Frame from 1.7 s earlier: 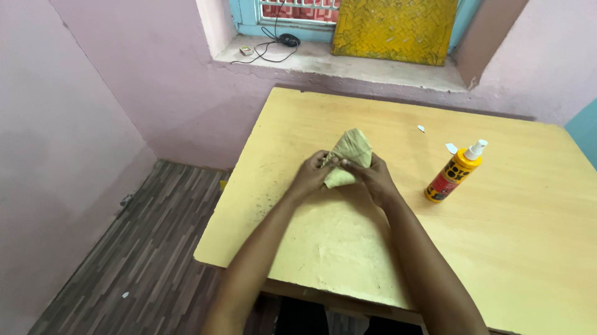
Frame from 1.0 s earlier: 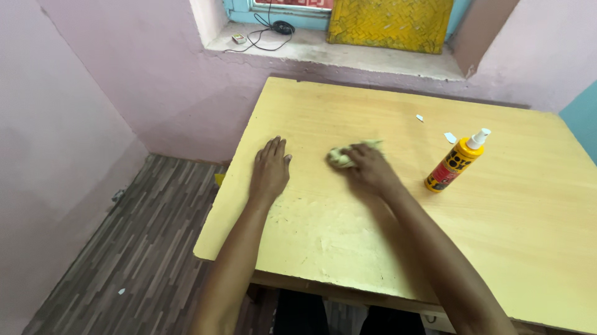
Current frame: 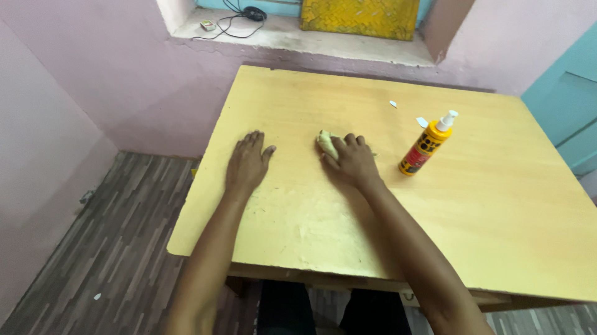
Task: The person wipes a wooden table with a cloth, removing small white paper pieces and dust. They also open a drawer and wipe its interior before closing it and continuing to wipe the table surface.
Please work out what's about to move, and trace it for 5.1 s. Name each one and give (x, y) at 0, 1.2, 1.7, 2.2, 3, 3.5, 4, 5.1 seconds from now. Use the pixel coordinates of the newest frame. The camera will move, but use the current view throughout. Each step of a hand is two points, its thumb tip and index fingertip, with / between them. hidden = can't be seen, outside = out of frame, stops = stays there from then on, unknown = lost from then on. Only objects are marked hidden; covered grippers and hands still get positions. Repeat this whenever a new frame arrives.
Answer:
pale yellow cloth: (330, 144) (345, 170) (415, 156) (346, 160) (384, 141) (379, 150) stops
yellow spray bottle: (426, 146) (426, 142) (316, 121) (304, 127) stops
left hand: (272, 147)/(258, 132) (437, 151)/(416, 134) (328, 124)/(310, 109) (318, 139)/(288, 114) (384, 154)/(369, 134) (378, 163)/(373, 137) (373, 152)/(374, 133) (375, 156)/(373, 146)
right hand: (324, 159)/(333, 140) (343, 191)/(353, 162) (411, 171)/(423, 158) (348, 177)/(351, 153) (398, 142)/(389, 135) (389, 145)/(380, 143) (397, 142)/(385, 139) (391, 142)/(379, 139)

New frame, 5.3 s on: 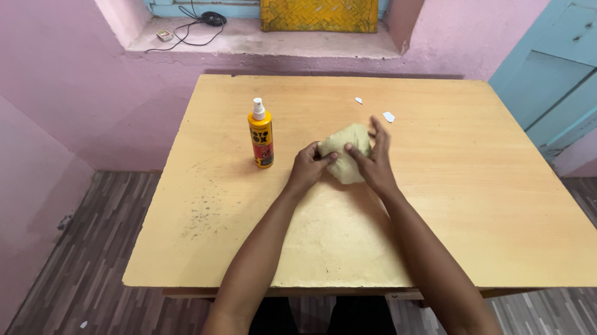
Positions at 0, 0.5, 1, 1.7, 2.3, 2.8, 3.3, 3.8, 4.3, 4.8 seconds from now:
pale yellow cloth: (347, 153) (343, 161) (344, 155) (349, 161) (347, 156) (349, 151) (348, 146) (384, 141) (395, 137) (342, 123)
left hand: (337, 153)/(336, 148) (332, 148)/(338, 147) (343, 170)/(342, 135) (334, 174)/(348, 147) (333, 166)/(338, 137) (338, 152)/(332, 132) (319, 152)/(315, 130) (325, 160)/(317, 141) (325, 160)/(316, 139) (324, 148)/(316, 143)
right hand: (349, 146)/(373, 117) (339, 160)/(339, 148) (347, 155)/(347, 141) (345, 169)/(345, 155) (347, 162)/(344, 146) (347, 157)/(352, 134) (334, 167)/(335, 141) (366, 155)/(367, 135) (385, 150)/(386, 129) (338, 141)/(332, 123)

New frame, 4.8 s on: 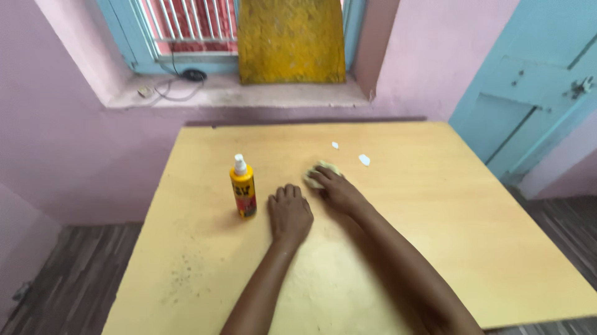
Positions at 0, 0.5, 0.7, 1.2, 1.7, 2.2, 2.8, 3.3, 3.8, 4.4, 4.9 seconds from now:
pale yellow cloth: (321, 174) (311, 161) (323, 159) (316, 154) (376, 134) (347, 142) (335, 139) (315, 136) (375, 141) (393, 160) (378, 172)
left hand: (305, 200)/(297, 194) (296, 175)/(287, 157) (298, 172)/(287, 157) (299, 170)/(294, 166) (298, 166)/(289, 150) (294, 167)/(282, 150) (295, 168)/(282, 151) (296, 169)/(283, 152) (303, 171)/(291, 154) (307, 187)/(294, 170) (312, 191)/(296, 174)
right hand: (318, 192)/(311, 174) (308, 178)/(303, 160) (320, 175)/(316, 159) (312, 166)/(313, 154) (370, 143)/(370, 132) (339, 151)/(333, 139) (329, 146)/(327, 137) (309, 151)/(307, 136) (378, 150)/(376, 138) (387, 167)/(387, 156) (371, 186)/(371, 166)

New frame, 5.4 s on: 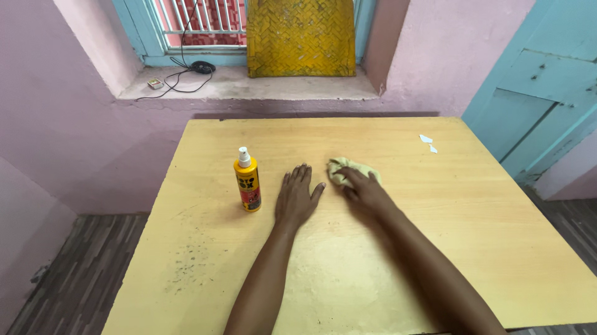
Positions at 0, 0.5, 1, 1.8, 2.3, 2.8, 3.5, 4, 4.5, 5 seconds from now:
pale yellow cloth: (349, 172) (362, 164) (383, 159) (384, 161) (383, 164) (371, 171) (365, 197) (365, 200) (418, 219) (432, 224)
left hand: (323, 184)/(307, 165) (323, 186)/(307, 169) (323, 186)/(306, 167) (322, 186)/(306, 168) (323, 186)/(308, 170) (322, 187)/(307, 170) (325, 201)/(316, 183) (324, 213)/(318, 195) (363, 221)/(349, 200) (387, 227)/(368, 203)
right hand: (343, 188)/(339, 172) (365, 180)/(367, 161) (372, 169)/(378, 155) (391, 177)/(390, 156) (376, 175)/(379, 159) (365, 188)/(367, 170) (359, 218)/(355, 198) (371, 216)/(367, 199) (411, 241)/(413, 217) (427, 244)/(430, 223)

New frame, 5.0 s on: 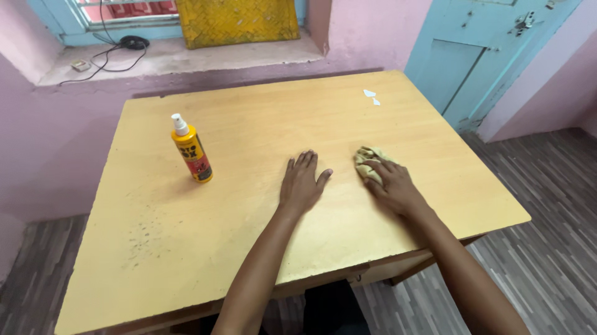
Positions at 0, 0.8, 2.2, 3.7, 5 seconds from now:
pale yellow cloth: (370, 162) (414, 158) (407, 138) (453, 158) (357, 194)
left hand: (330, 171)/(313, 152) (339, 166)/(322, 142) (356, 148)/(339, 141) (387, 177)/(367, 154) (342, 155)/(333, 146)
right hand: (367, 180)/(369, 161) (410, 171)/(418, 156) (403, 150)/(409, 135) (447, 167)/(452, 153) (347, 212)/(341, 194)

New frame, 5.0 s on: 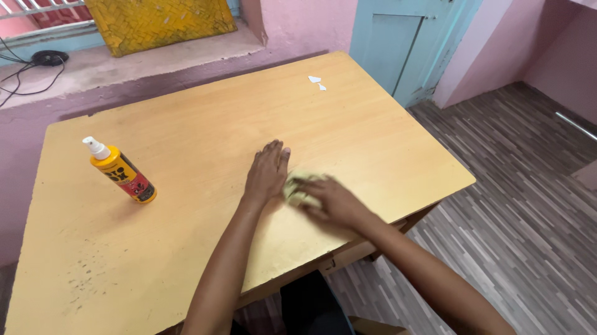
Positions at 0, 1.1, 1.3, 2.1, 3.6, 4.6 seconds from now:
pale yellow cloth: (303, 189) (380, 124) (403, 114) (391, 104) (324, 98) (367, 79)
left hand: (286, 150)/(279, 142) (299, 148)/(285, 133) (301, 147)/(285, 133) (300, 130)/(290, 133) (290, 120)/(280, 127) (287, 112)/(282, 118)
right hand: (296, 209)/(288, 191) (380, 141)/(381, 119) (396, 126)/(403, 112) (385, 116)/(392, 104) (326, 113)/(325, 102) (356, 87)/(361, 77)

